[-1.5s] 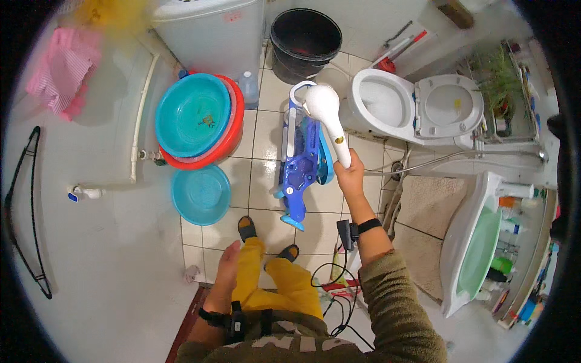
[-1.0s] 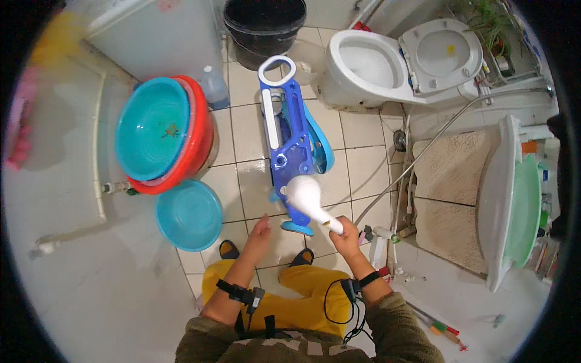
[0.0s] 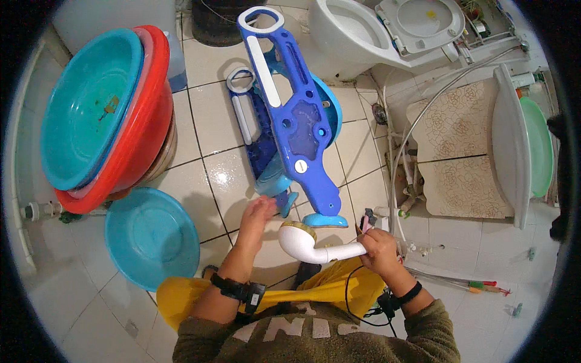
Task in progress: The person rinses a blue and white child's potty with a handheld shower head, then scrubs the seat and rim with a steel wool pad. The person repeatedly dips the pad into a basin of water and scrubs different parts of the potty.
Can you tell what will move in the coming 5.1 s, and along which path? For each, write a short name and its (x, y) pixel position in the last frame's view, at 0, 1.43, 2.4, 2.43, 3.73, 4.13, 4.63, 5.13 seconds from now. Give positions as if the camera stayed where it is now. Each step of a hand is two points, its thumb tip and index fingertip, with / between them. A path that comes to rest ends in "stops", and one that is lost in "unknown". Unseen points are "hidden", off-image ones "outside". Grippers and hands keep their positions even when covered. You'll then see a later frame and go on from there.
white handheld shower head: (316, 251) (347, 117) (312, 109) (312, 109) (304, 154) (365, 169) (372, 164) (373, 165)
blue and white child's potty seat with step ladder: (290, 123) (281, 129) (275, 135) (274, 136) (300, 149) (305, 152) stops
left hand: (264, 202)/(266, 196) (291, 159)/(254, 121) (275, 170)/(244, 126) (275, 170)/(243, 127) (275, 174)/(256, 147) (306, 168)/(307, 147) (315, 170)/(327, 157) (327, 169)/(336, 153)
right hand: (361, 253)/(359, 241) (343, 156)/(343, 148) (322, 151)/(321, 139) (323, 152)/(323, 140) (324, 193)/(328, 187) (362, 206)/(363, 199) (358, 202)/(361, 200) (354, 205)/(357, 201)

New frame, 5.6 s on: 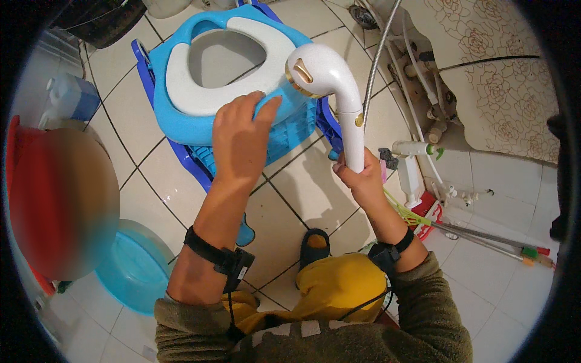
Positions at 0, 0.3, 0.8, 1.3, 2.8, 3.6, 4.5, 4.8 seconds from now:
white handheld shower head: (340, 93) (341, 95) (334, 107) (319, 94) (318, 140) (258, 209) (303, 187) (310, 183)
left hand: (267, 117)/(277, 98) (273, 115)/(277, 99) (260, 124)/(259, 101) (242, 127)/(239, 106) (178, 129)/(158, 114) (163, 145)/(166, 133) (163, 153)/(166, 141) (165, 153)/(167, 142)
right hand: (334, 167)/(342, 163) (335, 170)/(343, 166) (337, 177)/(342, 170) (320, 174)/(326, 166) (338, 180)/(338, 167) (311, 193)/(306, 186) (349, 188)/(345, 182) (356, 187)/(352, 181)

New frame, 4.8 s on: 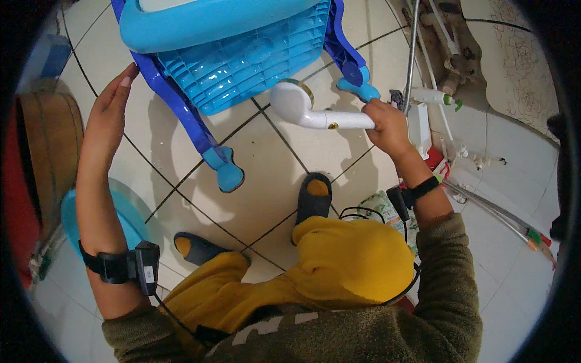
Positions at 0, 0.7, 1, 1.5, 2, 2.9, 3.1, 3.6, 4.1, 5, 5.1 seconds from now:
white handheld shower head: (313, 116) (343, 131) (332, 136) (269, 211) (271, 213) (267, 216) (269, 215) (244, 189) (220, 140) (249, 71) (295, 39)
left hand: (128, 74)/(134, 66) (200, 127)/(168, 118) (208, 152)/(214, 148) (188, 173)/(223, 178) (231, 177)/(233, 177) (235, 170)/(227, 180) (221, 166)/(222, 176) (199, 154)/(205, 151) (187, 128)/(191, 117) (186, 94)/(162, 77) (174, 89)/(143, 66)
right hand: (369, 125)/(366, 116) (388, 145)/(388, 136) (378, 146)/(377, 141) (321, 177)/(311, 167) (323, 179)/(316, 172) (314, 171)/(305, 167) (316, 171)/(306, 168) (311, 151)/(304, 143) (294, 134)/(286, 120) (331, 88)/(329, 77) (357, 84)/(354, 72)

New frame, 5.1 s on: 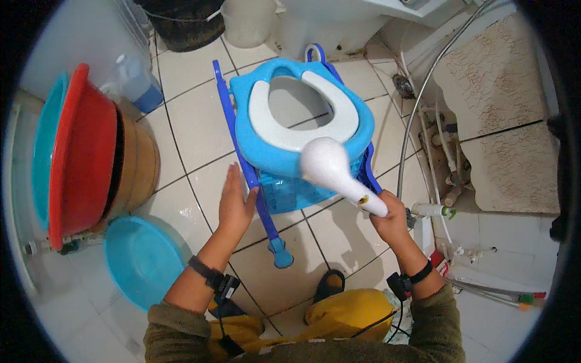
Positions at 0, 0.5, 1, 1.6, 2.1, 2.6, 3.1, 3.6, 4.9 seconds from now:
white handheld shower head: (340, 179) (390, 87) (326, 30) (269, 45) (357, 95) (399, 82) (361, 4) (362, 31) (314, 16)
blue and white child's potty seat with step ladder: (300, 150) (300, 150) (300, 150) (300, 150) (301, 145) (314, 127) (289, 107) (289, 110) (286, 114)
left hand: (257, 190)/(239, 164) (295, 166)/(306, 143) (300, 167)/(305, 149) (302, 168)/(304, 150) (295, 158)/(299, 137) (259, 50)/(268, 40) (219, 21)/outside (203, 61)/(210, 31) (215, 225)/(209, 204)
right hand: (372, 211)/(371, 204) (379, 137)/(384, 135) (338, 84)/(342, 78) (305, 94)/(306, 81) (377, 156)/(377, 144) (395, 139)/(398, 132) (349, 58)/(353, 55) (305, 54)/(311, 61) (327, 72)/(332, 58)

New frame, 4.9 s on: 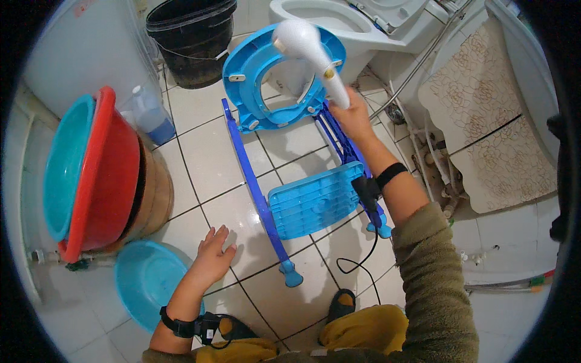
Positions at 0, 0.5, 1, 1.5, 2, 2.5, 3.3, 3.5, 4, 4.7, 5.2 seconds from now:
white handheld shower head: (315, 59) (388, 68) (365, 102) (358, 81) (323, 85) (365, 62) (324, 94) (333, 72) (372, 80) (273, 161) (316, 147)
right hand: (328, 107)/(331, 96) (354, 101)/(361, 104) (333, 129)/(338, 130) (316, 109)/(323, 109) (297, 128)/(306, 127) (333, 103)/(338, 105) (306, 143)/(311, 143) (304, 123)/(311, 122) (344, 122)/(349, 120) (316, 152)/(312, 145) (356, 149)/(352, 140)

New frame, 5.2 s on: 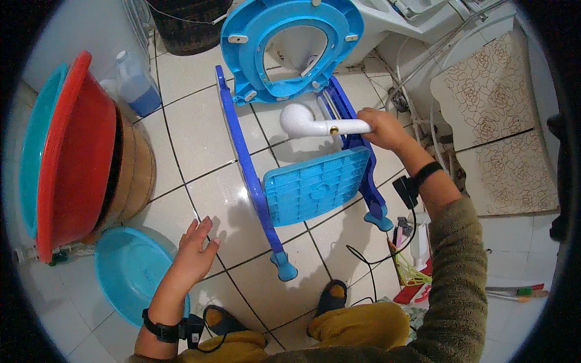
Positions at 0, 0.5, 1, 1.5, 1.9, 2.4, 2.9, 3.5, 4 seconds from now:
white handheld shower head: (320, 126) (339, 100) (346, 103) (313, 101) (308, 97) (305, 122) (339, 142) (374, 163) (353, 206)
left hand: (216, 242)/(210, 222) (225, 241)/(218, 220) (226, 238)/(220, 219) (208, 242)/(204, 218) (199, 268)/(189, 242) (234, 255)/(224, 236) (280, 190)/(280, 162) (280, 191)/(284, 175) (246, 170)/(248, 158)
right hand: (364, 133)/(360, 123) (371, 131)/(369, 122) (369, 142)/(370, 133) (283, 137)/(288, 143) (280, 128)/(284, 132) (300, 170)/(302, 168) (343, 190)/(347, 184) (363, 209)/(367, 210) (324, 249)/(328, 248)

